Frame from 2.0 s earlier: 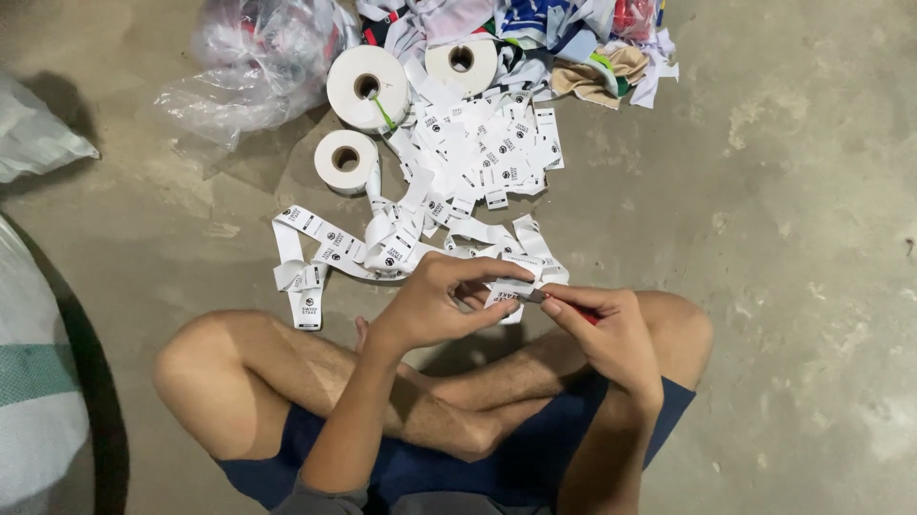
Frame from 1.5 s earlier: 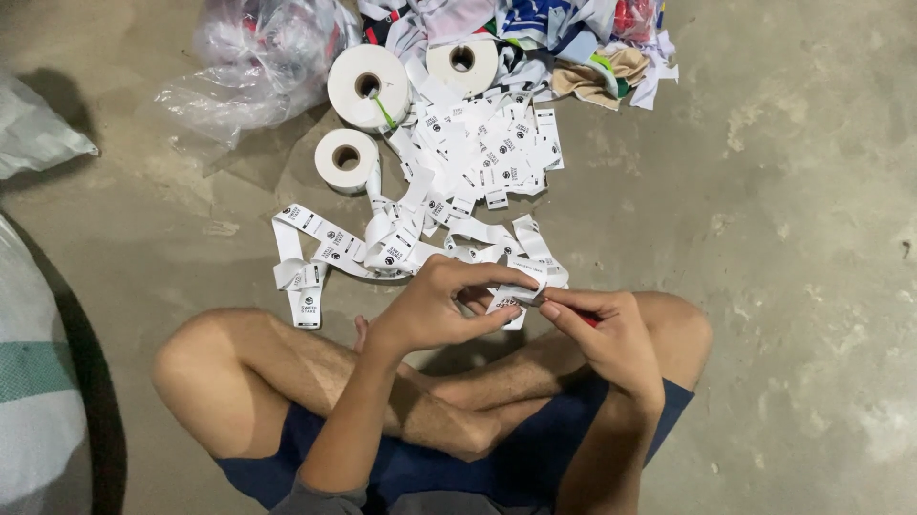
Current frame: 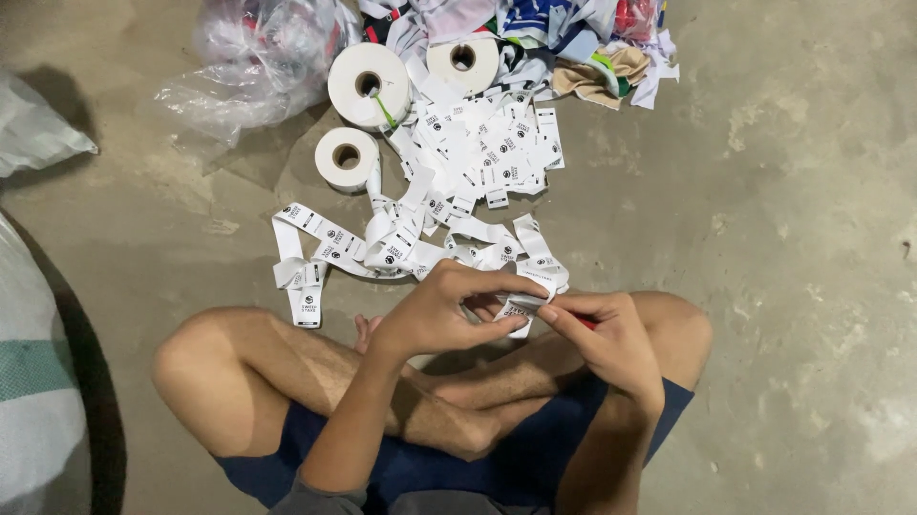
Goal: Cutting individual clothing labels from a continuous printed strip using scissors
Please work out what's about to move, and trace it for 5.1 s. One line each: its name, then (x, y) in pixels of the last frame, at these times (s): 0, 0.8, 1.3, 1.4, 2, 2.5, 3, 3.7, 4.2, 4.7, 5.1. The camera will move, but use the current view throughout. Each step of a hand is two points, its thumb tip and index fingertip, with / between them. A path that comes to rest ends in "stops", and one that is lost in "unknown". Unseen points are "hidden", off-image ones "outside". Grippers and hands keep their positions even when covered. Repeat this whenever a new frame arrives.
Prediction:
red-handled thread snips: (555, 309) (608, 250) (576, 127) (541, 133) (551, 266) (647, 277) (640, 290) (556, 293) (565, 299) (562, 307) (561, 308)
white printed clothing label: hidden (535, 260) (514, 129) (504, 138) hidden hidden hidden hidden hidden hidden hidden
left hand: (530, 324)/(551, 290) (523, 314)/(550, 282) (485, 275)/(503, 247) (485, 272)/(501, 244) (488, 245)/(484, 215) (534, 302)/(534, 300) (537, 309)/(540, 259) (517, 279)/(522, 248) (518, 293)/(529, 259) (527, 305)/(543, 277) (531, 309)/(547, 280)
right hand: (536, 311)/(529, 305) (559, 257)/(588, 274) (528, 124)/(551, 144) (499, 139)/(520, 152) (497, 288)/(548, 286) (568, 258)/(613, 297) (557, 263)/(614, 311) (544, 291)/(535, 274) (542, 302)/(541, 285) (531, 308)/(533, 287) (531, 311)/(530, 289)

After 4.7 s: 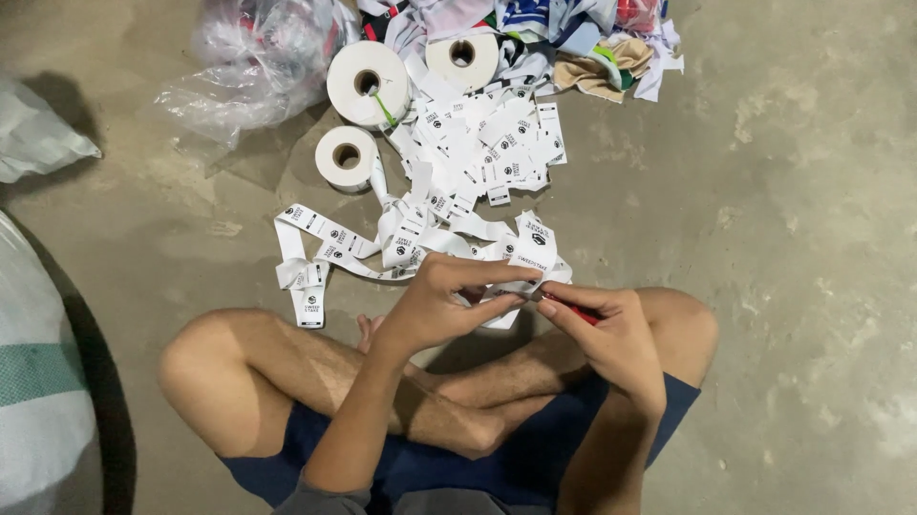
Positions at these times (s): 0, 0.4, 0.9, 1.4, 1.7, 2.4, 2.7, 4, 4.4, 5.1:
red-handled thread snips: (562, 303) (561, 304) (557, 306) (558, 308) (559, 309) (590, 249) (587, 212) (521, 215) (582, 187) (541, 223)
white printed clothing label: hidden hidden hidden hidden hidden (550, 250) (554, 200) hidden hidden hidden
left hand: (525, 302)/(541, 274) (529, 306)/(544, 277) (529, 309)/(549, 280) (529, 313)/(550, 279) (527, 312)/(551, 278) (529, 300)/(547, 266) (513, 273)/(516, 230) (484, 223)/(471, 214) (488, 255)/(492, 246) (452, 261)/(447, 257)
right hand: (531, 305)/(533, 284) (530, 308)/(530, 286) (533, 309)/(527, 295) (533, 310)/(524, 302) (537, 313)/(527, 307) (561, 252)/(562, 260) (554, 211)/(563, 232) (489, 223)/(499, 234) (541, 187)/(548, 199) (530, 226)/(548, 234)

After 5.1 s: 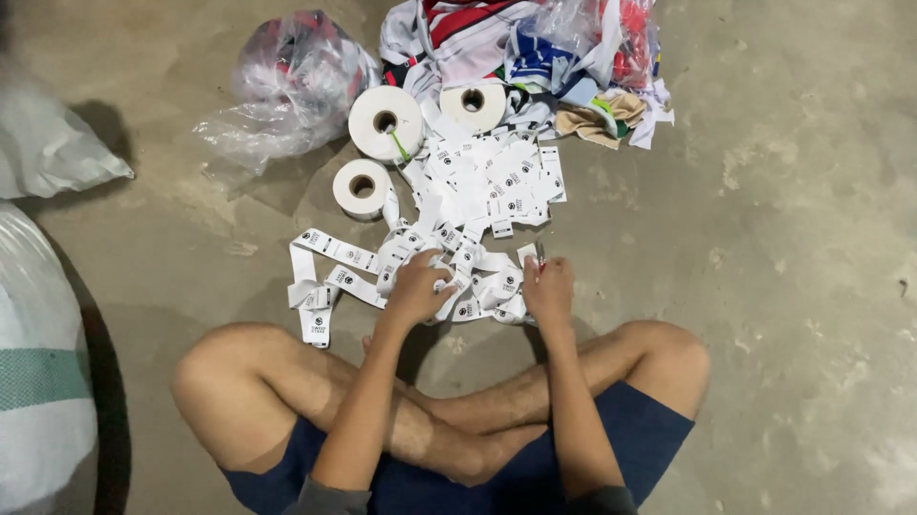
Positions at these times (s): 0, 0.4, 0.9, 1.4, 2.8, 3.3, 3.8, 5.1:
red-handled thread snips: (540, 256) (487, 300) (509, 310) (715, 421) (542, 297) (533, 294) (526, 299) (516, 317)
long white printed label strip: (430, 272) (419, 277) (405, 309) (585, 348) (423, 307) (421, 306) stops
left hand: (455, 289)/(450, 284) (458, 293)/(456, 289) (445, 348)/(444, 346) (660, 408)/(658, 401) (492, 313)/(494, 310) (492, 313)/(486, 303) (482, 302)/(484, 296) (493, 314)/(493, 294)
right hand: (529, 259)/(546, 267) (471, 299)/(483, 308) (496, 304)/(490, 307) (689, 401)/(685, 409) (509, 293)/(533, 316) (494, 286)/(524, 310) (488, 308)/(524, 321) (508, 317)/(502, 310)

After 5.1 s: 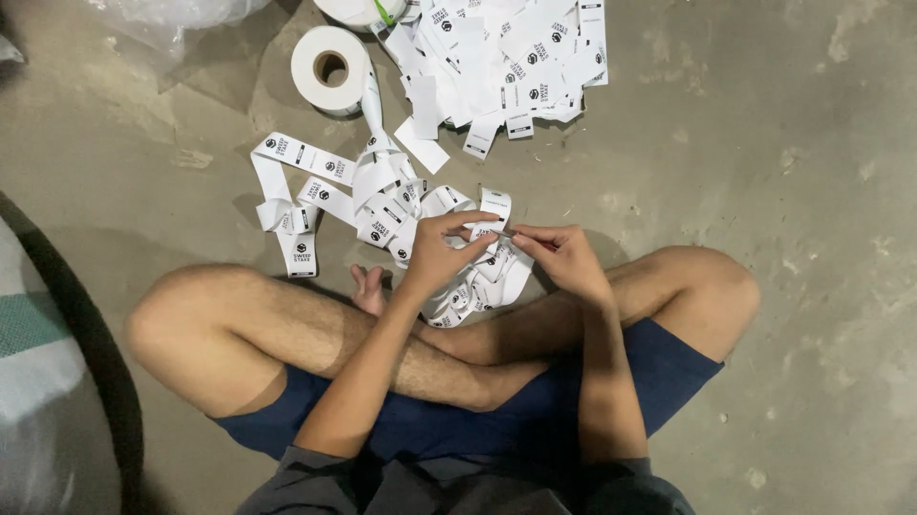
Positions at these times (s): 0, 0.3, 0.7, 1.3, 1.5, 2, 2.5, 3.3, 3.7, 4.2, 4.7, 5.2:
red-handled thread snips: (524, 236) (526, 238) (525, 238) (524, 240) (524, 241) (523, 240) (523, 241) (522, 240) (554, 205) (546, 65) (563, 214) (631, 200)
white printed clothing label: hidden hidden hidden hidden hidden hidden hidden (494, 207) (524, 203) (531, 53) hidden hidden
left hand: (495, 237)/(496, 212) (498, 240)/(499, 215) (500, 243)/(500, 218) (504, 247)/(504, 220) (502, 249)/(503, 221) (501, 249)/(504, 223) (501, 250)/(504, 224) (501, 248)/(500, 210) (509, 262)/(517, 229) (493, 233)/(487, 206) (501, 229)/(495, 212) (485, 232)/(489, 219)
right hand: (514, 237)/(507, 227) (514, 236)/(507, 226) (516, 238)/(506, 229) (513, 239)/(502, 231) (512, 239)/(501, 232) (512, 239)/(500, 233) (509, 239)/(499, 232) (513, 235)/(502, 234) (525, 211)/(531, 223) (536, 63)/(529, 88) (509, 218)/(549, 232) (591, 191)/(608, 210)

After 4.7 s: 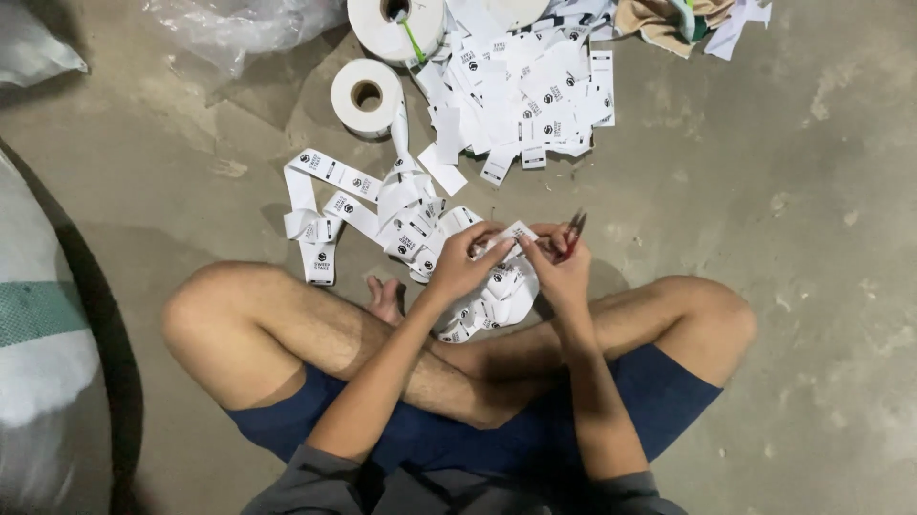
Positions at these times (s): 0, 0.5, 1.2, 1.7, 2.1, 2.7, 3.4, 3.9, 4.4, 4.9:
red-handled thread snips: (572, 236) (635, 227) (574, 227) (539, 240) (541, 249) (564, 241) (555, 268) (546, 268) stops
left hand: (514, 246)/(509, 231) (499, 248)/(503, 237) (487, 235)/(480, 241) (496, 243)/(473, 208) (496, 244)/(490, 219) (507, 251)/(503, 233) (504, 255)/(507, 236) (517, 268)/(519, 243) (517, 274)/(521, 248) (520, 277)/(524, 251)
right hand: (521, 237)/(558, 252) (598, 217)/(613, 235) (523, 235)/(560, 248) (497, 255)/(536, 267) (505, 259)/(539, 269) (515, 244)/(553, 263) (546, 261)/(533, 258) (536, 266)/(527, 256) stops

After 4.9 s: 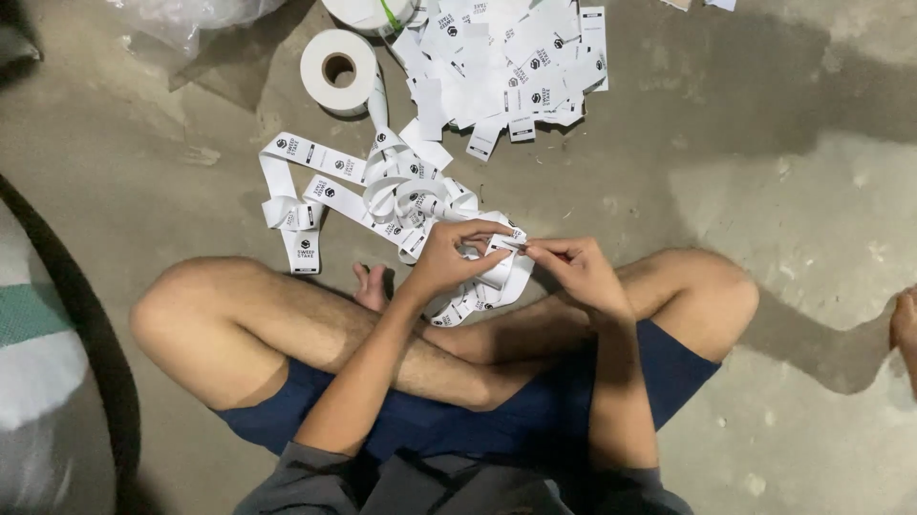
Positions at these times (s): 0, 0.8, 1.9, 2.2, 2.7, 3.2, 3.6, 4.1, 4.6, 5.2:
red-handled thread snips: (532, 249) (527, 248) (527, 250) (528, 248) (566, 210) (561, 223) (589, 98) (547, 206) (631, 205) (582, 215)
white printed clothing label: hidden hidden hidden (515, 238) (517, 231) (493, 208) (501, 141) (573, 18) stops
left hand: (510, 257)/(513, 230) (507, 257)/(512, 232) (508, 261)/(512, 232) (511, 265)/(515, 237) (515, 261)/(516, 223) (498, 232)/(484, 192) (488, 234)/(485, 196) (508, 230)/(500, 217) (478, 230)/(476, 212) (465, 219)/(466, 217)
right hand: (528, 251)/(517, 241) (524, 249)/(512, 242) (527, 248)/(512, 241) (524, 250)/(510, 245) (527, 218)/(553, 240) (516, 222)/(545, 241) (528, 109)/(563, 127) (504, 215)/(524, 227) (571, 194)/(603, 224) (551, 204)/(555, 228)

